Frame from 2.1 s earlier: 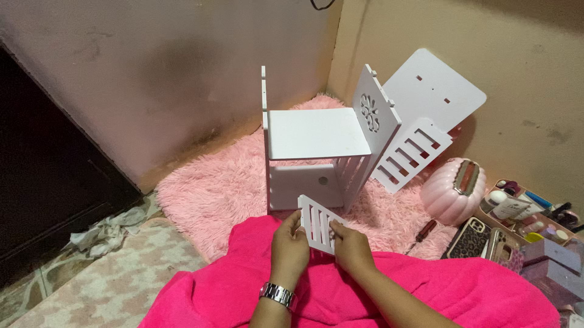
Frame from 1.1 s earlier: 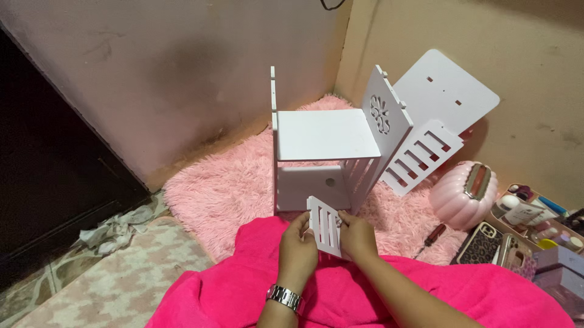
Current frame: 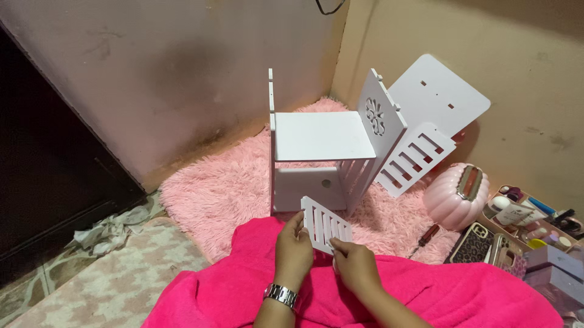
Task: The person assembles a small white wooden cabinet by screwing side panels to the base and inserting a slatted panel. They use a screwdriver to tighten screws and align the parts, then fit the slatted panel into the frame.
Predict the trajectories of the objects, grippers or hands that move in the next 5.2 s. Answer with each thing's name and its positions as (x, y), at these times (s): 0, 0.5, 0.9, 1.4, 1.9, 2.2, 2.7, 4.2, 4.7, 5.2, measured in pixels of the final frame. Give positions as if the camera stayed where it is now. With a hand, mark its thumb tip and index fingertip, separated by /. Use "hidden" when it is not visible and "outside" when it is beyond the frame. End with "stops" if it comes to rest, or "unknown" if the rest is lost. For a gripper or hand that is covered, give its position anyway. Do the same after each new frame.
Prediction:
small white wipe: (335, 263) (318, 264) (327, 265) (321, 266) (323, 267) (324, 267) (326, 268) hidden hidden hidden
right hand: (337, 252)/(331, 242) (321, 249)/(317, 233) (331, 252)/(326, 238) (326, 250)/(323, 238) (322, 228)/(318, 216) (323, 218)/(318, 207) (325, 246)/(321, 233) (325, 248)/(319, 229) (326, 250)/(321, 236) (316, 239)/(312, 223)

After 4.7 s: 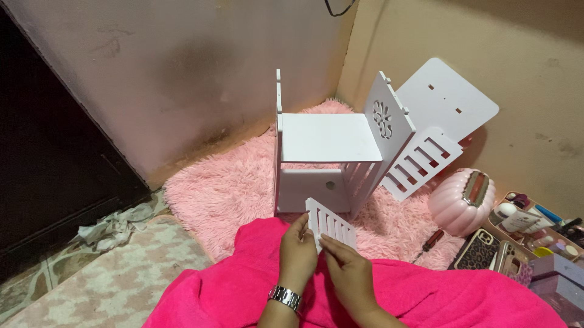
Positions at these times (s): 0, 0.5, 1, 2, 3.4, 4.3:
small white slatted panel: (330, 229) (332, 228) (317, 225) (330, 232) stops
right hand: (329, 254)/(324, 239) (319, 242)/(315, 225) (322, 210)/(317, 198) (348, 227)/(343, 218) (361, 244)/(353, 235) (353, 254)/(359, 254)

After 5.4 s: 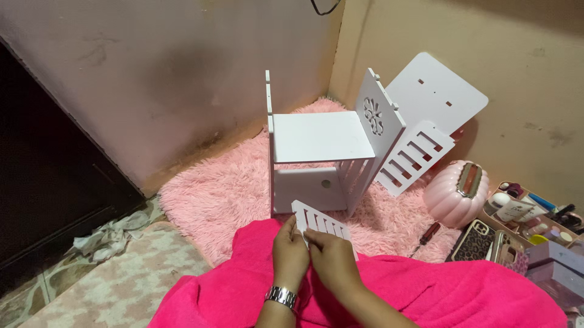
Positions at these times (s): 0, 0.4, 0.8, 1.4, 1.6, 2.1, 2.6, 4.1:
right hand: (312, 244)/(307, 232) (310, 246)/(306, 231) (321, 250)/(314, 236) (324, 251)/(318, 238) (322, 243)/(315, 231) (316, 218)/(310, 209) (323, 247)/(315, 234) (332, 222)/(325, 214)

